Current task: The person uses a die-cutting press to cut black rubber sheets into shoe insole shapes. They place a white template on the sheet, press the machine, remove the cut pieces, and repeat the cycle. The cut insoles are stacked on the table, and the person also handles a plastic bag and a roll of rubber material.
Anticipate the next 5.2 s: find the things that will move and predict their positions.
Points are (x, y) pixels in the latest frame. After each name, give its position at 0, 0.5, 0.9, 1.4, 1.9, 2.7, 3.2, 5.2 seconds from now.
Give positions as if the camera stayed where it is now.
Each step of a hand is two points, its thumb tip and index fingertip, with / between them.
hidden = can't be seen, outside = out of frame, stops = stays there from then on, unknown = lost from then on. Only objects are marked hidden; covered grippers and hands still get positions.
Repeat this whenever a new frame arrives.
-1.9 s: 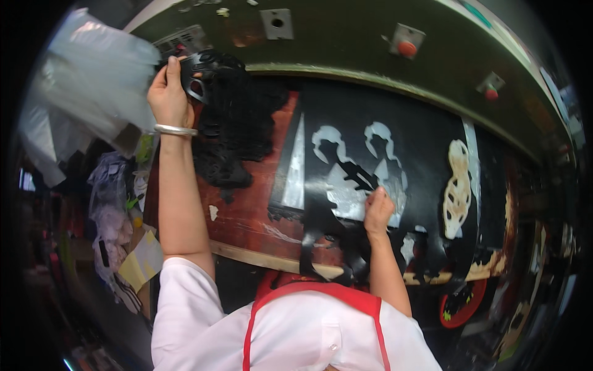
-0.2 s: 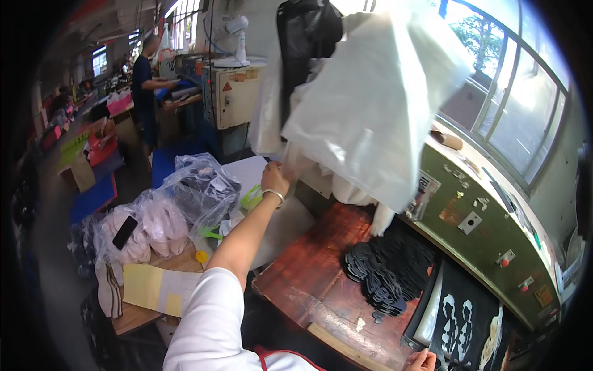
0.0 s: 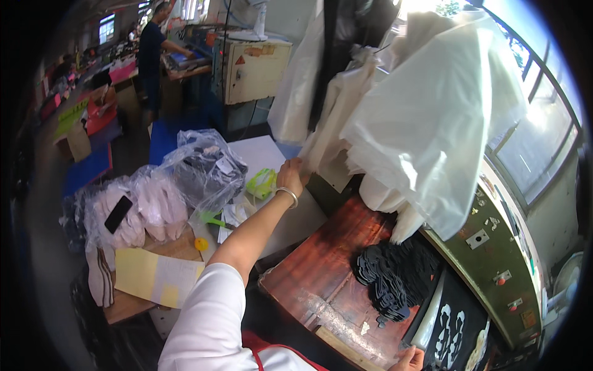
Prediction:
clear plastic bag: (332, 125) (334, 134) (311, 202) (179, 237) (129, 282) (155, 271) (132, 246) (163, 266)
left hand: (305, 174)/(297, 161) (299, 183)/(299, 178) (268, 292)/(266, 288) (193, 313)/(192, 315) (116, 267)/(122, 262) (136, 284)/(133, 286) (122, 267)/(116, 265) (135, 312)/(132, 297)
right hand: (415, 347)/(406, 353) (394, 285)/(389, 292) (328, 244)/(325, 238) (178, 245)/(177, 235) (145, 271)/(145, 269) (179, 240)/(179, 248) (160, 261)/(150, 231) (219, 261)/(207, 245)

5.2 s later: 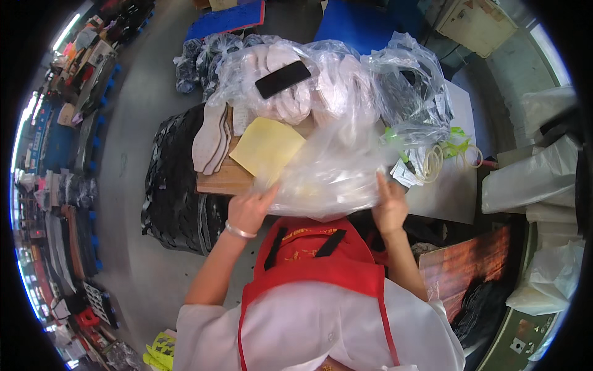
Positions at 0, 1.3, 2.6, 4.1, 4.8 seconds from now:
clear plastic bag: (329, 174) (319, 184) (315, 174) (335, 177) (335, 177)
small stack of black rubber cutouts: hidden hidden hidden (453, 295) (456, 313)
left hand: (257, 211)/(265, 193) (318, 215)/(340, 202) (291, 188)/(290, 179) (436, 338)/(454, 341) (457, 337)/(479, 332)
right hand: (389, 200)/(389, 177) (317, 192)/(322, 186) (333, 187)/(342, 178) (437, 351)/(434, 346) (445, 361)/(448, 356)

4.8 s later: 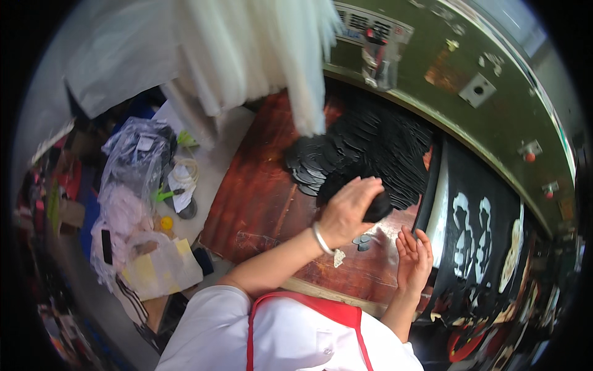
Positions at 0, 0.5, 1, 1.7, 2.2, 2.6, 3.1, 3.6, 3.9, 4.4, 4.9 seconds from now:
clear plastic bag: (153, 262) (153, 262) (153, 262) (160, 262) (165, 263) stops
small stack of black rubber cutouts: (352, 197) (149, 215) (124, 290) (186, 268) (161, 251) (159, 257) (157, 264) (154, 270) stops
large stack of black rubber cutouts: (366, 162) (366, 162) (366, 162) (366, 162) (366, 162) (369, 156) (353, 182) (339, 224) (349, 232) (355, 234) (362, 250)
left hand: (371, 219)/(376, 184) (113, 236)/(99, 212) (104, 293)/(91, 293) (187, 246)/(177, 236) (138, 237)/(134, 231) (328, 158)/(333, 134) (327, 185)/(327, 157) (310, 168)/(305, 169) (325, 216)/(322, 210) (324, 240)/(315, 222) (320, 269)/(320, 233)
right hand: (418, 241)/(416, 230) (308, 211)/(302, 204) (180, 248)/(185, 234) (170, 234)/(168, 232) (271, 197)/(278, 186) (406, 171)/(424, 162) (386, 204)/(395, 191) (385, 209)/(382, 197) (394, 234)/(391, 219) (404, 256)/(407, 248) (378, 263)/(381, 247)

